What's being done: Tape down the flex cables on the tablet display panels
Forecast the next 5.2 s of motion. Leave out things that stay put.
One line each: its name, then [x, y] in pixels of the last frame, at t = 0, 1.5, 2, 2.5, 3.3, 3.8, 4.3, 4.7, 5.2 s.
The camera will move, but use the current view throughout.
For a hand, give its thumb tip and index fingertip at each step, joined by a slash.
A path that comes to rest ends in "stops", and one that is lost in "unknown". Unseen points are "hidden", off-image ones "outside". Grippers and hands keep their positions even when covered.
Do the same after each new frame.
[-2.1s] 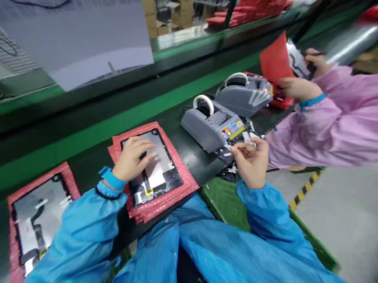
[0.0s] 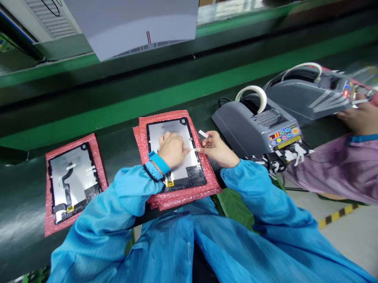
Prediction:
tablet display panel on red bubble wrap: [175, 154] [175, 154] [175, 154] [175, 155] [177, 153] [82, 174] [88, 177] [74, 182] [74, 182]
white tape strip: [203, 134] [191, 145] [191, 146] [190, 146] hidden hidden hidden hidden hidden
left hand: [189, 150]/[183, 151] [186, 144]/[183, 150] [187, 145]/[183, 147] [143, 155]/[141, 158] [146, 160]/[147, 163] [49, 192]/[54, 192] [48, 200]/[51, 201] [134, 160]/[136, 154] [161, 150]/[167, 146]
right hand: [195, 150]/[204, 137] [194, 145]/[198, 146] [189, 147]/[203, 144] [194, 144]/[196, 144] [196, 137]/[193, 139] [86, 160]/[89, 158] unknown

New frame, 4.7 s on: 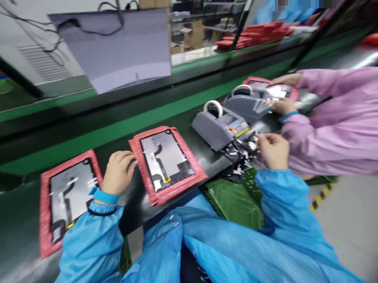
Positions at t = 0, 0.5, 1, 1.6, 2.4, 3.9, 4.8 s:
white tape strip: hidden [232, 142] [163, 147] [163, 147] [160, 146] stops
white tape strip: hidden hidden hidden hidden [240, 141] [199, 129] [185, 137]
left hand: [134, 161]/[136, 158] [156, 153]/[160, 151] [162, 162]/[164, 152] [162, 162]/[164, 152] [160, 152]/[161, 146] [187, 147]/[183, 151] [179, 150]/[177, 156]
right hand: [255, 134]/[255, 139] [229, 141]/[231, 144] [165, 144]/[164, 147] [159, 146]/[165, 146] [242, 138]/[242, 146] [192, 145]/[200, 136] [185, 150]/[187, 140]

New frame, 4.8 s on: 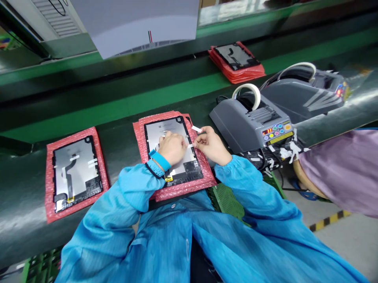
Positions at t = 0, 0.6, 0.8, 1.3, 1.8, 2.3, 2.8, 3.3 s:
tablet display panel on red bubble wrap: [172, 153] [172, 153] [172, 153] [172, 153] [172, 153] [172, 153] [172, 152] [163, 152]
white tape strip: [197, 129] [194, 130] [198, 131] [190, 141] [187, 141] [187, 143] [186, 142] hidden
left hand: [187, 143]/[183, 150] [185, 145]/[183, 148] [182, 144]/[179, 143] [185, 138]/[182, 143] [183, 138]/[180, 144] [184, 141]/[180, 144] [142, 149]/[141, 151] [132, 158]/[135, 159]
right hand: [193, 145]/[199, 134] [192, 146]/[197, 134] [192, 144]/[200, 136] [194, 140]/[194, 144] [190, 140]/[192, 142] [188, 142]/[194, 141] [191, 137]/[195, 139] [163, 135]/[164, 128]

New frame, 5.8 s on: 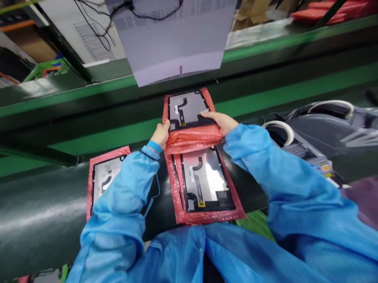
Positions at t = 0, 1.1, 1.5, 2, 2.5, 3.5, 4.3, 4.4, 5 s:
stack of display panels in red bubble wrap: [190, 119] [205, 190] stops
white tape strip: hidden hidden [235, 178] [196, 162] [197, 160] [203, 159] stops
white tape strip: hidden hidden hidden hidden hidden [313, 185] [335, 181] [337, 183] [347, 180]
left hand: [169, 125]/[168, 130] [189, 171]/[191, 168] [194, 175]/[198, 166] [194, 180]/[199, 165] [194, 180]/[197, 159] [199, 168]/[201, 152] [198, 163]/[198, 153] [200, 165]/[199, 153] [224, 177]/[218, 160]

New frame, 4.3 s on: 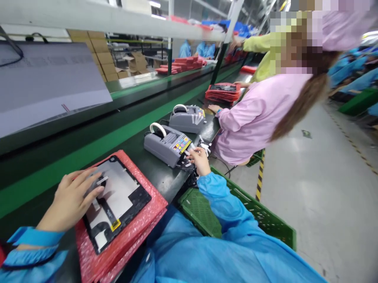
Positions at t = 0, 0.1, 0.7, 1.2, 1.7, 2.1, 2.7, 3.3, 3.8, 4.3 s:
white tape strip: [193, 146] [194, 147] [180, 143] [125, 146] [119, 152] [124, 148] [124, 153] [129, 159] [130, 162] [134, 164]
white tape strip: hidden [187, 153] [172, 156] [124, 167] [118, 174] [120, 172] [123, 172] [129, 177] [131, 180] [131, 181]
left hand: [98, 187]/[102, 177] [100, 187]/[103, 176] [112, 184]/[113, 173] [102, 173]/[104, 169] [110, 170]/[111, 174] [119, 171]/[115, 178] [123, 171]/[119, 179] [125, 177]/[124, 183] [126, 180]/[127, 186] [127, 182]/[123, 186]
right hand: [189, 149]/[195, 150] [189, 149]/[195, 150] [176, 156]/[184, 147] [128, 167]/[131, 152] [123, 172]/[127, 154] [123, 169]/[131, 151] [122, 171]/[133, 154] [128, 176]/[135, 160] [133, 177]/[134, 163] [132, 180]/[139, 165]

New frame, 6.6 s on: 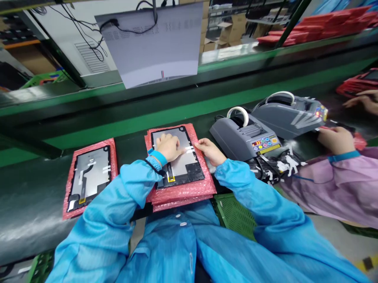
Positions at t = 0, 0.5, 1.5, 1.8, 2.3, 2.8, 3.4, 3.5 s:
tablet display panel on red bubble wrap: [177, 156] [176, 157] [162, 157] [98, 170] [91, 176] [85, 177] stops
white tape strip: hidden hidden hidden hidden hidden hidden [254, 153] [222, 146]
left hand: [181, 147]/[175, 144] [154, 153]/[151, 160] [141, 156]/[142, 157] [74, 169]/[78, 171] [70, 180]/[75, 179] [140, 160]/[142, 153] [160, 145]/[165, 145] [160, 145]/[166, 145]
right hand: [192, 145]/[197, 146] [193, 141]/[193, 143] [167, 137]/[167, 130] [108, 150]/[107, 145] [107, 166]/[107, 162] [282, 143]/[281, 150] [253, 150]/[254, 156] [227, 145]/[230, 152]

